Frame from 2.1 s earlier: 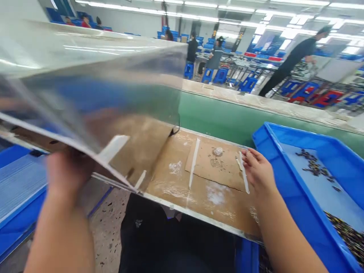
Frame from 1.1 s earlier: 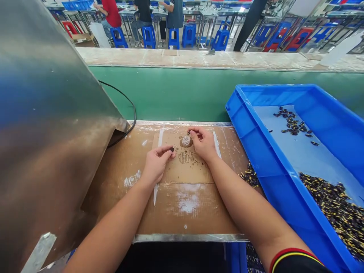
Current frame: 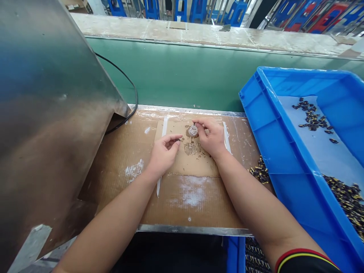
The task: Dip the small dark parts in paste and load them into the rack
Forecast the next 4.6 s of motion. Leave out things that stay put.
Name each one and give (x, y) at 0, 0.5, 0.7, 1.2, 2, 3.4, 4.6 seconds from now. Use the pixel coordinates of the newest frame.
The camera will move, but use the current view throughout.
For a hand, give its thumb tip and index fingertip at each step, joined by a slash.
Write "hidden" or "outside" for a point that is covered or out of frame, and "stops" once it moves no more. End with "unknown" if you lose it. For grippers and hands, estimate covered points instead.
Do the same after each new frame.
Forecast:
small dark oval part: (180, 140) (178, 141) (178, 140) (182, 145) (184, 147) (183, 144) (181, 138)
small black and gold part: (194, 124) (194, 123) (200, 120) (202, 147) (207, 156) (211, 133) (196, 125)
left hand: (181, 142)/(182, 136) (180, 141)/(183, 136) (180, 141)/(182, 135) (185, 146)/(182, 143) (188, 149)/(183, 145) (184, 146)/(183, 144) (182, 137)/(181, 137)
right hand: (198, 124)/(191, 122) (198, 123)/(191, 121) (203, 120)/(199, 117) (204, 145)/(203, 144) (210, 157)/(202, 154) (212, 132)/(211, 130) (201, 123)/(193, 121)

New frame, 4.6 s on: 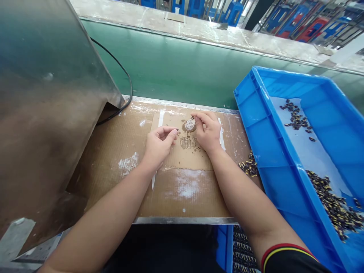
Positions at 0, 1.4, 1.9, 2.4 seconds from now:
small dark oval part: (177, 131) (178, 135) (182, 137) (185, 140)
small black and gold part: (193, 118) (194, 143) (188, 144) (188, 143)
left hand: (179, 130)/(177, 130) (180, 134)/(177, 135) (184, 137)/(180, 138) (187, 141)/(183, 140)
right hand: (198, 116)/(190, 115) (198, 141)/(196, 139) (190, 150)/(190, 141) (191, 150)/(190, 141)

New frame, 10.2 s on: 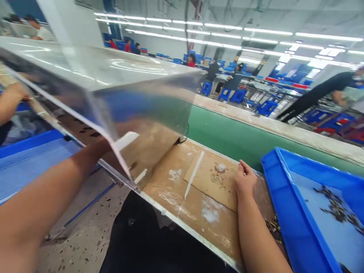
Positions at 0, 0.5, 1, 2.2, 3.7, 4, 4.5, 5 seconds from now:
small dark oval part: hidden hidden (200, 181) (213, 165) (216, 165) (222, 167) stops
small black and gold part: hidden (233, 163) (230, 159) (227, 161) (240, 160) (237, 173) (232, 176) (232, 175)
right hand: (239, 163)/(241, 160) (235, 163)/(233, 161) (232, 159)/(230, 158) (229, 161)/(226, 159) (242, 160)/(242, 160) (240, 171)/(239, 169) (236, 175)/(231, 175) (234, 176)/(231, 173)

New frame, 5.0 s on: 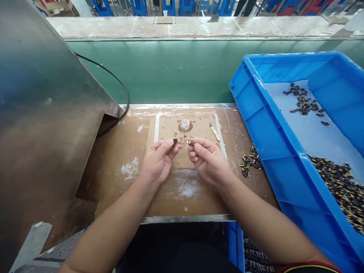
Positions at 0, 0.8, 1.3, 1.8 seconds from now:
small dark oval part: (175, 141) (178, 144) (181, 146) (184, 142)
small black and gold part: (191, 143) (185, 148) (185, 148) (187, 142)
left hand: (176, 141)/(174, 142) (179, 145)/(177, 146) (182, 147)/(179, 145) (187, 149)/(184, 145)
right hand: (194, 146)/(190, 141) (187, 154)/(187, 147) (187, 154)/(186, 147) (191, 149)/(187, 147)

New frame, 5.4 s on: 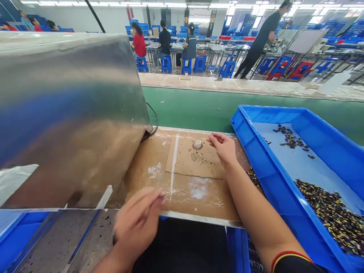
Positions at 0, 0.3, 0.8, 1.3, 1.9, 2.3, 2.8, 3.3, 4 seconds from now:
small black and gold part: hidden (207, 134) (203, 135) (199, 138) (199, 138) (199, 138) (207, 138) (194, 152) (194, 153)
right hand: (210, 136)/(211, 134) (207, 133)/(208, 133) (204, 134)/(203, 134) (201, 138)/(198, 136) (201, 138)/(199, 136) (201, 137)/(199, 136) (209, 137)/(210, 137) (195, 155)/(194, 151) (195, 156)/(194, 151)

